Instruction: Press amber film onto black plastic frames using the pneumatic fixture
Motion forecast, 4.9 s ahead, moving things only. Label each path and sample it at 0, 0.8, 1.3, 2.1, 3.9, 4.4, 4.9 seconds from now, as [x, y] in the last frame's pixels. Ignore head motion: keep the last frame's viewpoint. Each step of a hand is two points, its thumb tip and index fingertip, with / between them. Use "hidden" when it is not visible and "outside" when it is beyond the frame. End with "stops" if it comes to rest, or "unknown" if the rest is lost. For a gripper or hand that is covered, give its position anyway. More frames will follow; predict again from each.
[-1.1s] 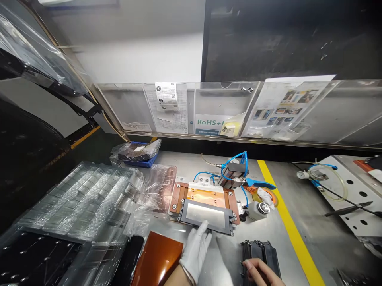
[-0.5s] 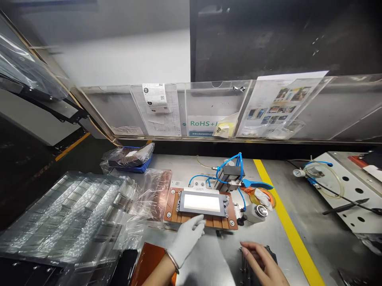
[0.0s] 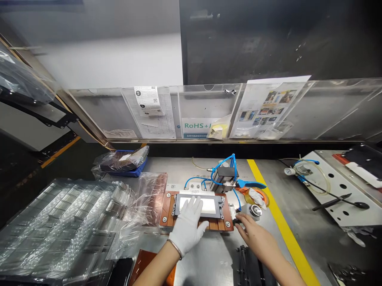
black plastic frame: [199, 206] [200, 251] [199, 266] [204, 275] outside stops
amber film supply sheet: [149, 267] [149, 267] [149, 267] [149, 267] [149, 267] outside outside
left hand: [205, 221]/[204, 201] [173, 248]/[169, 240] [169, 262]/[168, 244] [162, 269]/[171, 270] unknown
right hand: [238, 223]/[234, 220] [236, 260]/[231, 251] outside/[219, 267] outside/[221, 275] outside unknown

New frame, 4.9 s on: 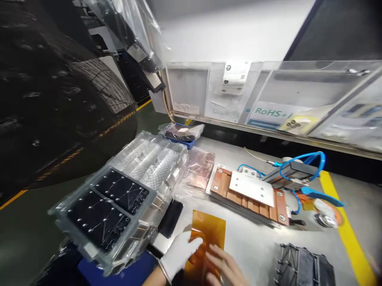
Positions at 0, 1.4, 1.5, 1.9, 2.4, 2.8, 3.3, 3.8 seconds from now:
amber film piece: hidden [266, 233] [272, 231] [318, 229] [259, 230] [261, 203] [257, 184] [256, 185]
amber film supply sheet: [206, 245] [233, 255] [227, 250] [194, 244] [196, 221] stops
left hand: [203, 241]/[205, 241] [233, 241]/[222, 247] [221, 231]/[211, 240] [190, 222]/[188, 216] [249, 218]/[245, 226] [237, 188]/[233, 196] [237, 176]/[230, 180] [235, 175]/[229, 178]

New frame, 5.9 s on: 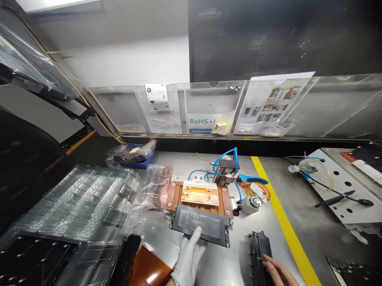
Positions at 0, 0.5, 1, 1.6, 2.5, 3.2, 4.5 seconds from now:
black plastic frame: hidden [200, 205] [199, 195] [200, 194] [203, 245] [202, 246] [185, 269]

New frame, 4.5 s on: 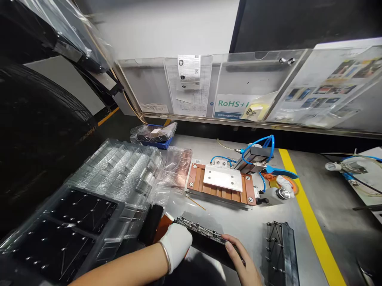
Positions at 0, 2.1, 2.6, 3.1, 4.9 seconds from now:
black plastic frame: [204, 238] [130, 173] [131, 176] stops
amber film supply sheet: [164, 227] [164, 227] [184, 243] [205, 240] [170, 240]
left hand: [184, 250]/[185, 249] [114, 178]/[108, 180] [172, 248]/[171, 229] [193, 248]/[194, 251] [196, 232]/[198, 230]

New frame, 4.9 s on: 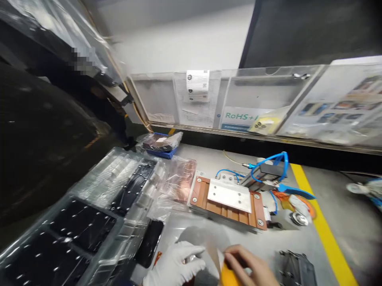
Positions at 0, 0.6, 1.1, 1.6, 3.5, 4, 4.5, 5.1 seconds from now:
black plastic frame: [298, 270] [298, 270] hidden hidden [232, 228] [227, 204] [228, 194] [231, 194]
amber film piece: hidden [238, 212] [235, 183] [235, 184] [241, 194] [241, 194] hidden hidden
amber film supply sheet: [170, 266] hidden hidden hidden [217, 269] stops
left hand: [199, 261]/[202, 257] [210, 207]/[207, 216] [215, 187]/[208, 192] [213, 187]/[206, 191] [232, 234]/[227, 229] [226, 219]/[227, 213] [233, 209]/[235, 204] [227, 202]/[225, 187]

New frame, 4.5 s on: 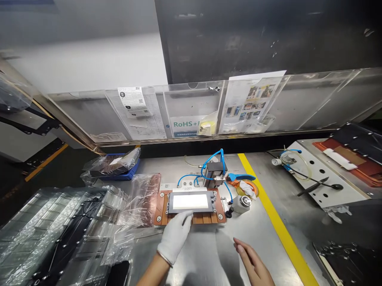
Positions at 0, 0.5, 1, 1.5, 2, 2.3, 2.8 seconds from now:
black plastic frame: [190, 202] [197, 199] [192, 200] [190, 263] [193, 268] [193, 270] [184, 271]
left hand: [192, 218]/[195, 211] [187, 212]/[185, 197] [179, 204]/[176, 202] [153, 254]/[160, 249] [170, 284]/[172, 268] [167, 276]/[169, 268] outside
right hand: [238, 243]/[232, 237] [230, 214]/[227, 211] [210, 200]/[210, 199] [231, 267]/[222, 256] outside/[213, 265] outside/[213, 266] outside/[204, 269]

